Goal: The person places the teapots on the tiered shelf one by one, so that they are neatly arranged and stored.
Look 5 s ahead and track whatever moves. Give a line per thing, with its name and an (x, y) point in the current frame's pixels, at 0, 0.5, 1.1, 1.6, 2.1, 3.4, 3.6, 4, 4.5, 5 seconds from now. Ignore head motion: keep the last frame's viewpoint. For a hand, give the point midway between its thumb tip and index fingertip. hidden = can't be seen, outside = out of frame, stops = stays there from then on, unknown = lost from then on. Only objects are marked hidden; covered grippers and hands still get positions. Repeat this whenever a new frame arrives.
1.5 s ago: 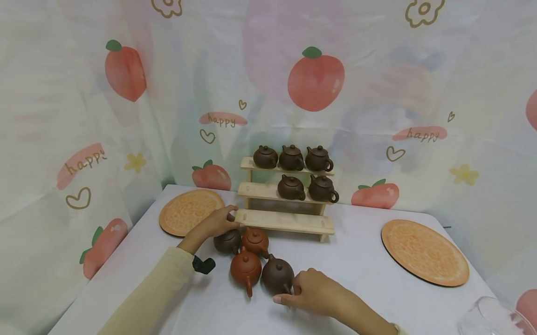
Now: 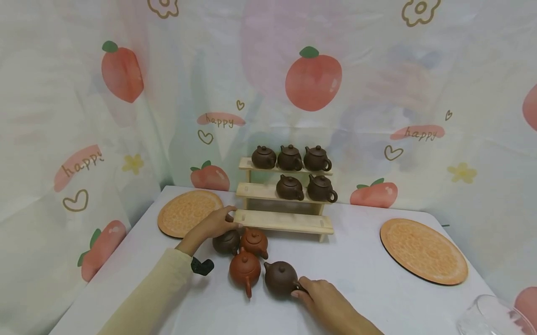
dark brown clay teapot: (281, 278) (286, 265) (278, 224) (264, 195) (260, 184) stops
red clay teapot with flat lid: (254, 242) (254, 242) (254, 242) (254, 242) (254, 242) (254, 242) (254, 242) (255, 242) (256, 242) (275, 252)
right hand: (304, 294) (310, 280) (301, 240) (284, 211) (276, 197) (277, 239) (274, 254) (275, 254) (277, 253) (298, 264)

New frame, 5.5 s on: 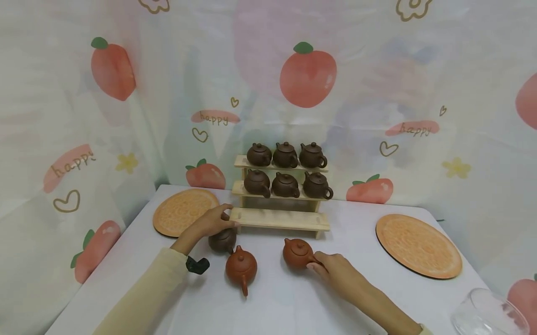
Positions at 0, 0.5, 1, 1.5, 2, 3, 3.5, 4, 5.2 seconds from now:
red clay teapot with flat lid: (297, 253) (311, 229) (316, 216) stops
round red clay teapot: (241, 267) (241, 267) (241, 267) (241, 267) (241, 267) (241, 267) (242, 267) (245, 268) (275, 255)
right hand: (320, 266) (332, 244) (335, 230) (336, 230) (335, 230) (270, 275) (258, 288) (269, 281) (300, 266)

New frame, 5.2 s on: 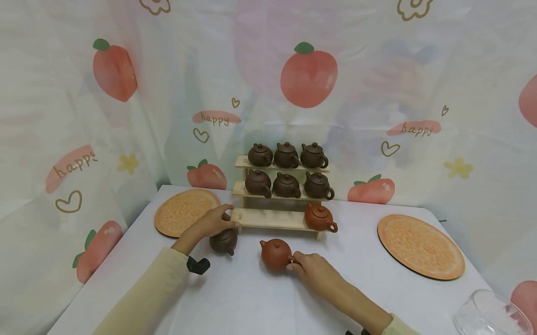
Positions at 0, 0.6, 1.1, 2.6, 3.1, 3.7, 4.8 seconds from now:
round red clay teapot: (276, 255) (284, 221) (283, 213) stops
dark brown clay teapot: (223, 241) (223, 241) (223, 241) (223, 241) (223, 241) (227, 247) (254, 242)
right hand: (301, 267) (306, 237) (304, 229) (284, 259) (240, 257) (251, 258) (278, 253)

